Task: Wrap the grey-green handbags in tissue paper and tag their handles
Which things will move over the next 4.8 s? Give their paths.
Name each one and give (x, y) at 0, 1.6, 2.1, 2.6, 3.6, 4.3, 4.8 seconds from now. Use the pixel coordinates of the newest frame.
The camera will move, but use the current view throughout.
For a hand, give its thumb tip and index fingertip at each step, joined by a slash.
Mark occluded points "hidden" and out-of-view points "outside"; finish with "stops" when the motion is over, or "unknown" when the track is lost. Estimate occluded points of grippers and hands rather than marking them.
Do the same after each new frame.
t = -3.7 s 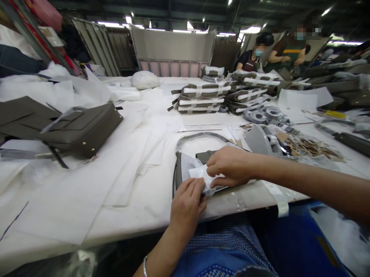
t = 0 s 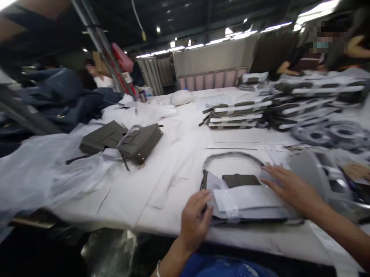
grey-green handbag wrapped in tissue: (246, 197) hidden hidden (233, 190) stops
coiled strap in plastic wrap: hidden (312, 133) (312, 133) (290, 110) (283, 112) (307, 145) hidden
brown cardboard tag strip: hidden hidden hidden hidden (362, 143) (337, 177) (259, 176)
right hand: (262, 180)/(258, 168) (278, 146)/(282, 144) (307, 130)/(310, 128) (324, 105)/(309, 115) outside/(337, 168) (343, 179)/(306, 170) (278, 186)/(272, 200)

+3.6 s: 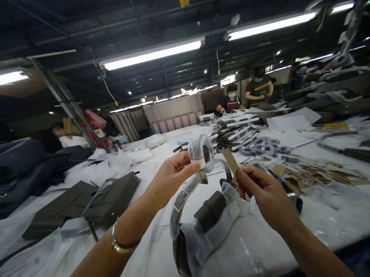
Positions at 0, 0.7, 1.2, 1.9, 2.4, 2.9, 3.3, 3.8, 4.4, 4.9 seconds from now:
grey-green handbag wrapped in tissue: (210, 222) (210, 222) (210, 222) (205, 232) (206, 229) (206, 230) (204, 231) (204, 234) (208, 241) (209, 226)
coiled strap in plastic wrap: (201, 152) (222, 167) hidden hidden (194, 180) (193, 176) (195, 176) (197, 178) (193, 187) (189, 195)
brown cardboard tag strip: (231, 162) (226, 184) (208, 196) (202, 198) (188, 185) (194, 194) (193, 195) (195, 188) stops
left hand: (203, 164)/(207, 159) (224, 179)/(226, 171) (183, 174)/(186, 173) (194, 188)/(191, 186) (185, 186)/(185, 189) (190, 190)/(191, 186) (190, 190)/(193, 183) (193, 192)/(196, 183) (195, 197)/(196, 182) (195, 196)/(194, 183)
right hand: (237, 174)/(232, 177) (225, 185)/(218, 184) (217, 200)/(221, 213) (200, 184)/(194, 192) (197, 188)/(197, 197) (201, 188)/(194, 188) (194, 193)/(193, 189) (197, 186)/(198, 190) (197, 188)/(200, 195) (198, 194)/(200, 194)

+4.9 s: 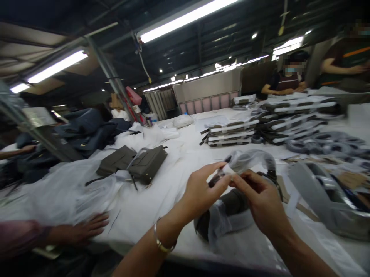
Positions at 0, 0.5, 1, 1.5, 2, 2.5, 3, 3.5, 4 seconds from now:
grey-green handbag wrapped in tissue: (229, 209) (236, 200) (240, 200) (240, 201) (236, 203) (228, 204) (234, 207) (248, 208) (240, 207)
coiled strap in plastic wrap: (219, 176) (225, 160) (227, 156) (226, 158) (228, 156) (227, 156) (226, 157) (231, 159) (234, 159)
brown cardboard tag strip: (228, 171) (228, 169) (223, 170) (223, 170) (226, 168) (227, 169) (227, 171) (233, 176) (236, 174)
piece of clear tape: hidden hidden hidden (362, 213) (279, 195) (229, 168) (230, 173) (235, 177) (237, 176)
left hand: (228, 178)/(229, 165) (230, 175)/(226, 164) (226, 172)/(218, 162) (227, 171)/(217, 162) (227, 170)/(221, 159) (227, 173)/(224, 161) (227, 169)/(221, 162) (233, 174)/(223, 163) (235, 174)/(229, 167)
right hand: (233, 177)/(233, 178) (299, 177)/(295, 167) (347, 195)/(346, 203) outside/(366, 218) (288, 196)/(283, 196) (233, 172)/(235, 181) (235, 175)/(234, 181) (238, 177)/(238, 169) (240, 173)/(234, 165)

